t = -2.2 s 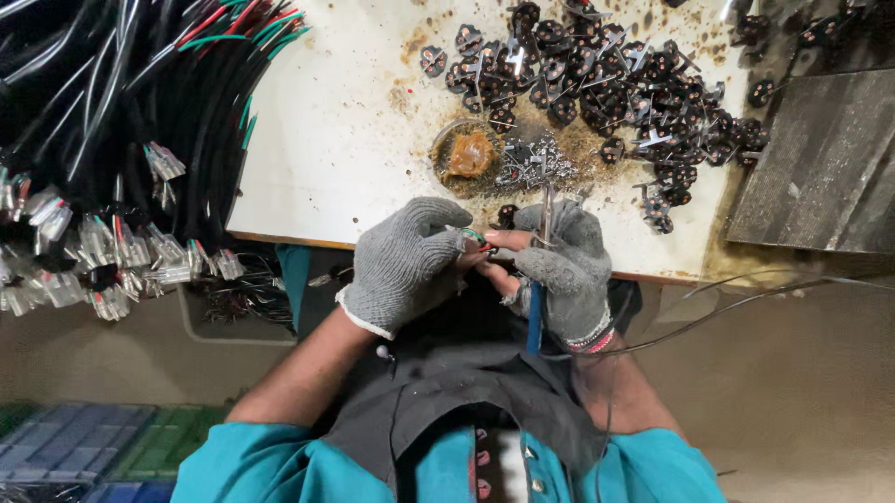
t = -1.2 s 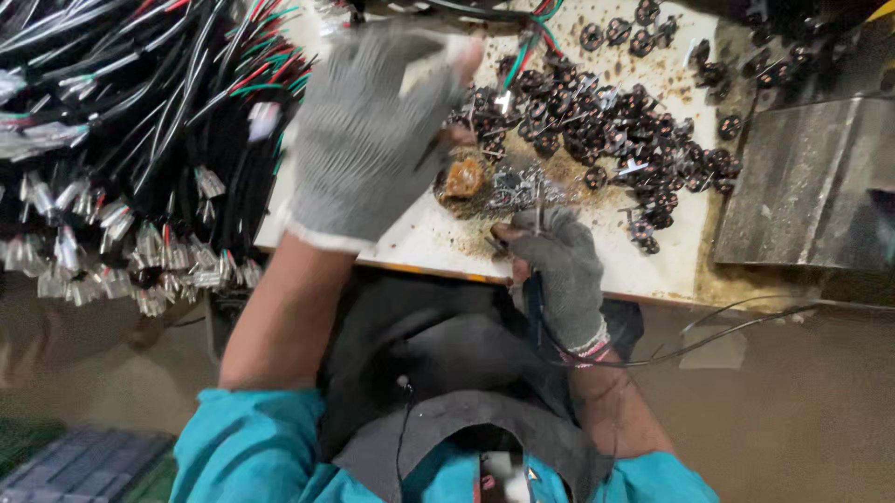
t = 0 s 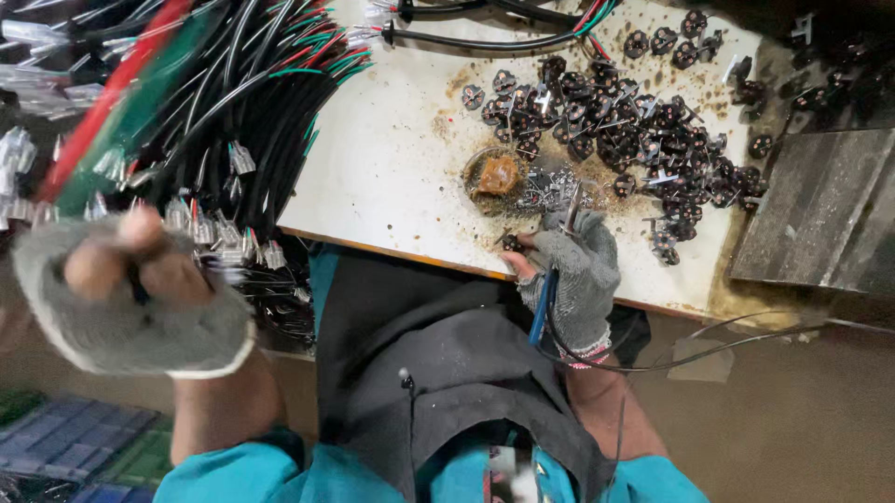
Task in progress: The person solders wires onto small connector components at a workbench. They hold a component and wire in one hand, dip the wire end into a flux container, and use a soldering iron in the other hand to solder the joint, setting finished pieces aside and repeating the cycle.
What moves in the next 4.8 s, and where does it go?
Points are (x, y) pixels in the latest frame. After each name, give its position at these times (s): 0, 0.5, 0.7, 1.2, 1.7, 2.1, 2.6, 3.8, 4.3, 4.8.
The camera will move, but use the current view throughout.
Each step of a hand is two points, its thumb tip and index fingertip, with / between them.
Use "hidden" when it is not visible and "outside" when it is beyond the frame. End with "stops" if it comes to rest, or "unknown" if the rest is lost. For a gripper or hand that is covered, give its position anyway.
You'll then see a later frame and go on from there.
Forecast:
blue-handled soldering iron: (554, 272) (603, 358) (607, 373) (572, 371) (573, 342) (562, 343) (549, 336) (575, 335) (571, 319) (569, 318)
black cable with red and green leads: (119, 189) (466, 308) (465, 329) (488, 337) (496, 336) (489, 341) (482, 344) (487, 310) (477, 296) (477, 309)
left hand: (185, 241)/(175, 224) (432, 323)/(432, 306) (421, 348)/(435, 318) (496, 345)/(487, 337) (488, 343)/(473, 336) (485, 354)/(469, 341) (478, 360)/(470, 340) (489, 317)/(488, 315) (483, 308)/(478, 299) (488, 322)/(482, 305)
right hand: (504, 257)/(530, 238) (521, 338)/(533, 315) (524, 352)/(530, 333) (516, 343)/(509, 331) (507, 336)/(512, 332) (495, 343)/(505, 338) (497, 342)/(504, 338) (507, 327)/(515, 320) (503, 322)/(517, 303) (507, 310)/(515, 308)

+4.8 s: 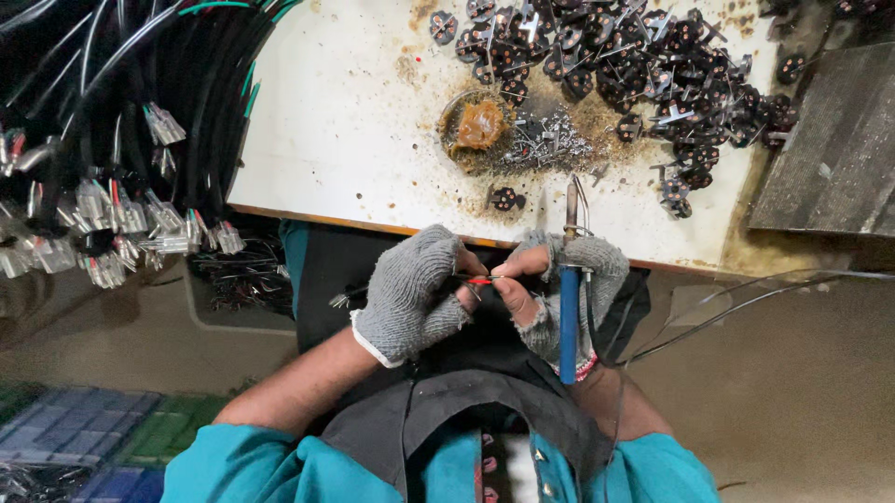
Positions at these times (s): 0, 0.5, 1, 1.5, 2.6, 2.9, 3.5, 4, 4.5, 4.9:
blue-handled soldering iron: (569, 282) (577, 250) (562, 218) (542, 235) (555, 295) (537, 287) (542, 295) (550, 297) (527, 307) (557, 291)
black cable with red and green leads: (464, 279) (409, 218) (414, 131) (441, 218) (486, 214) stops
left hand: (478, 294)/(469, 275) (436, 212)/(423, 211) (445, 148)/(429, 133) (465, 222)/(455, 216) (485, 215)/(477, 201) (480, 218)/(473, 203) (481, 218)/(482, 201) (480, 217)/(477, 203) (485, 217)/(479, 199) (481, 221)/(485, 211)
right hand: (499, 278)/(507, 275) (520, 222)/(536, 217) (520, 203)/(527, 172) (488, 211)/(518, 200) (527, 281)/(527, 254) (516, 287)/(516, 268) (524, 290)/(523, 267) (526, 285)/(524, 264) (513, 298)/(508, 283) (534, 278)/(533, 257)

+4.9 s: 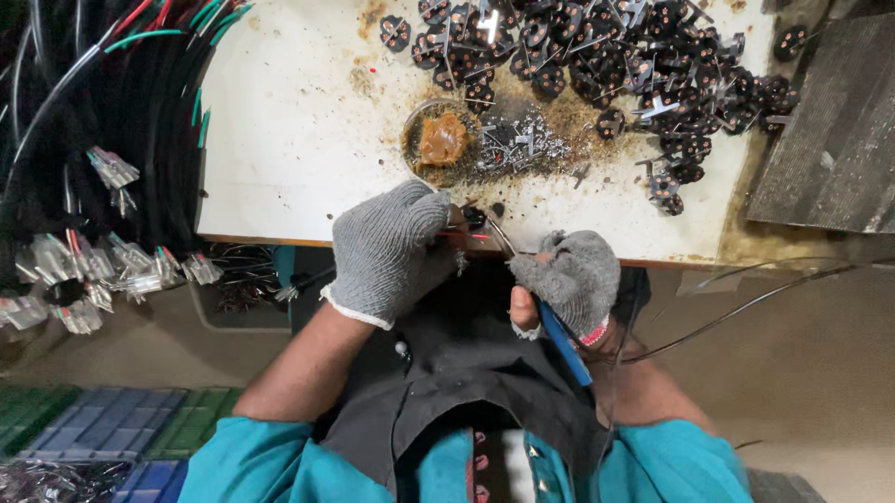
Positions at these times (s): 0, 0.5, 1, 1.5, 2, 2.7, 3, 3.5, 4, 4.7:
blue-handled soldering iron: (540, 302) (537, 301) (579, 283) (536, 239) (551, 257) (558, 256) (560, 292) (560, 300) (550, 286) (583, 281)
black cable with red and green leads: (453, 233) (446, 234) (445, 235) (450, 231) (446, 233) (442, 266) (445, 273) (456, 281) (443, 284) (374, 265)
small round black connector: (474, 217) (470, 217) (472, 220) (467, 219) (469, 217) (471, 242) (468, 247) (482, 263) (462, 245) (386, 206)
left hand: (454, 239)/(454, 231) (456, 241)/(450, 231) (456, 236)/(448, 229) (458, 241)/(440, 224) (461, 243)/(454, 220) (463, 279)/(460, 260) (464, 281)/(458, 271) (468, 287)/(463, 280) (457, 299)/(451, 284) (411, 249)/(391, 250)
right hand: (516, 289)/(513, 268) (509, 282)/(508, 257) (543, 297)/(557, 211) (485, 223)/(521, 196) (476, 242)/(515, 234) (477, 255)/(537, 204) (478, 298)/(511, 265) (481, 280)/(491, 282) (478, 288)/(515, 260) (500, 267)/(560, 240)

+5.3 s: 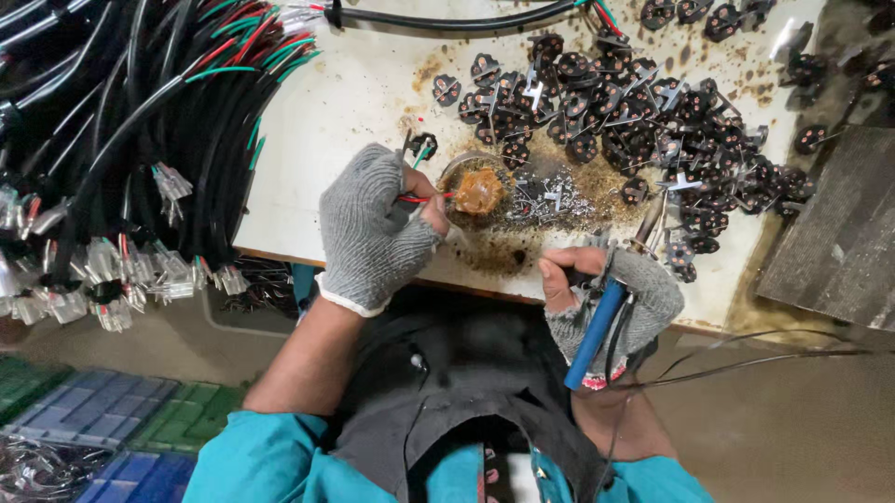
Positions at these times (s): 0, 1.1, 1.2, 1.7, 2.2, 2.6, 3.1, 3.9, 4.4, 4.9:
blue-handled soldering iron: (613, 296) (531, 321) (528, 314) (541, 289) (538, 291) (534, 298) (536, 354) (524, 347) stops
black cable with red and green leads: (403, 198) (475, 308) (475, 289) (475, 268) (473, 263) (476, 266) (468, 266) stops
small round black connector: (424, 144) (489, 305) (488, 286) (486, 258) stops
left hand: (441, 202)/(424, 200) (463, 340)/(457, 326) (471, 322)/(464, 298) (467, 297)/(463, 263) (476, 278)/(470, 261) (477, 276)/(471, 267) (470, 278)/(466, 264) (478, 269)/(465, 265) (471, 282)/(466, 264) (474, 273)/(466, 265)
right hand: (548, 267)/(583, 265) (493, 314)/(497, 303) (491, 295)/(501, 292) (496, 283)/(523, 261) (499, 284)/(515, 259) (493, 282)/(512, 271) (507, 334)/(507, 313) (508, 334)/(498, 316) (513, 335)/(503, 317) (515, 339)/(504, 319)

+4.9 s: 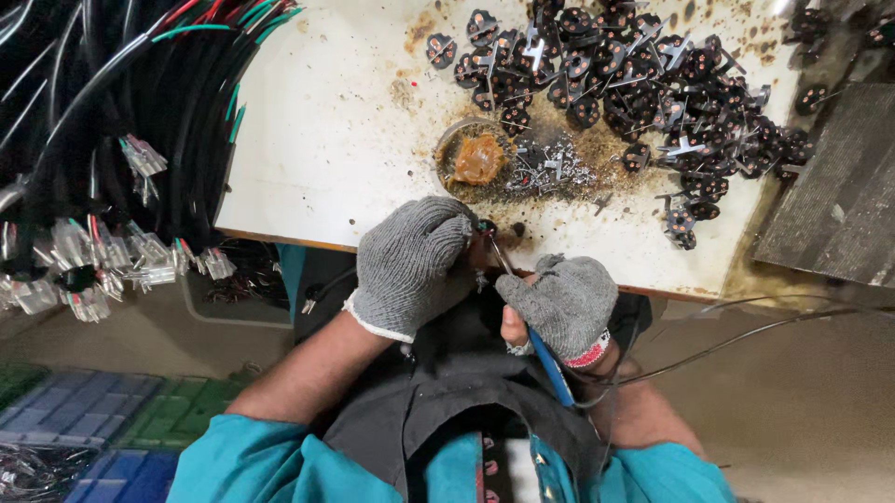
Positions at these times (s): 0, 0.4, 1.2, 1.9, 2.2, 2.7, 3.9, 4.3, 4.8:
blue-handled soldering iron: (530, 321) (538, 322) (682, 236) (544, 283) (558, 263) (560, 280) (587, 268) (556, 276) (550, 267)
black cable with red and green leads: (470, 233) (470, 236) (470, 235) (471, 235) (471, 235) (471, 240) (408, 259) hidden hidden
small round black connector: (485, 226) (486, 229) (484, 232) (484, 229) (484, 229) (484, 232) (510, 193) hidden hidden
small round black connector: hidden hidden hidden hidden (538, 210) (521, 235) (525, 239) (512, 236) (506, 226)
left hand: (476, 243)/(468, 234) (472, 249)/(467, 237) (474, 243)/(467, 241) (473, 249)/(469, 234) (475, 250)/(470, 235) (476, 246)/(468, 240) (391, 269)/(381, 249) (525, 318)/(566, 303) (92, 110)/(71, 104)
right hand: (514, 312)/(503, 292) (513, 306)/(514, 281) (624, 188)/(705, 184) (522, 238)/(521, 227) (541, 235)/(540, 214) (522, 260)/(525, 251) (506, 259)/(532, 225) (524, 259)/(526, 217) (504, 240)/(516, 212)

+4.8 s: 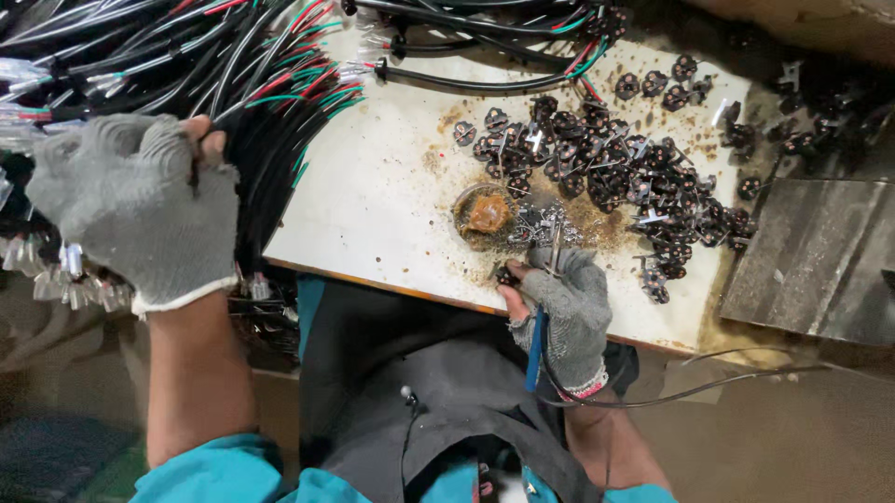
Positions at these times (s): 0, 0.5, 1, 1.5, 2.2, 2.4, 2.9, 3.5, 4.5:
blue-handled soldering iron: (543, 310) (577, 363) (557, 366) (544, 366) (566, 368) (568, 368) (568, 375) (547, 380) (563, 344)
black cable with red and green leads: (203, 133) (464, 342) (468, 345) (468, 360) (459, 344) (462, 337) (467, 336) (478, 343) (462, 337)
left hand: (204, 158)/(193, 153) (454, 349)/(455, 339) (472, 350)/(466, 334) (459, 369)/(460, 355) (470, 351)/(466, 338) (469, 348)/(465, 339) (462, 354)/(470, 337) (466, 356)/(473, 342) (476, 346)/(466, 338)
right hand: (505, 286)/(516, 262) (522, 344)/(525, 329) (489, 346)/(495, 340) (478, 356)/(490, 341) (497, 356)/(503, 348) (502, 362)/(513, 349) (501, 356)/(514, 351) (502, 364)/(509, 365) (498, 340)/(541, 310)

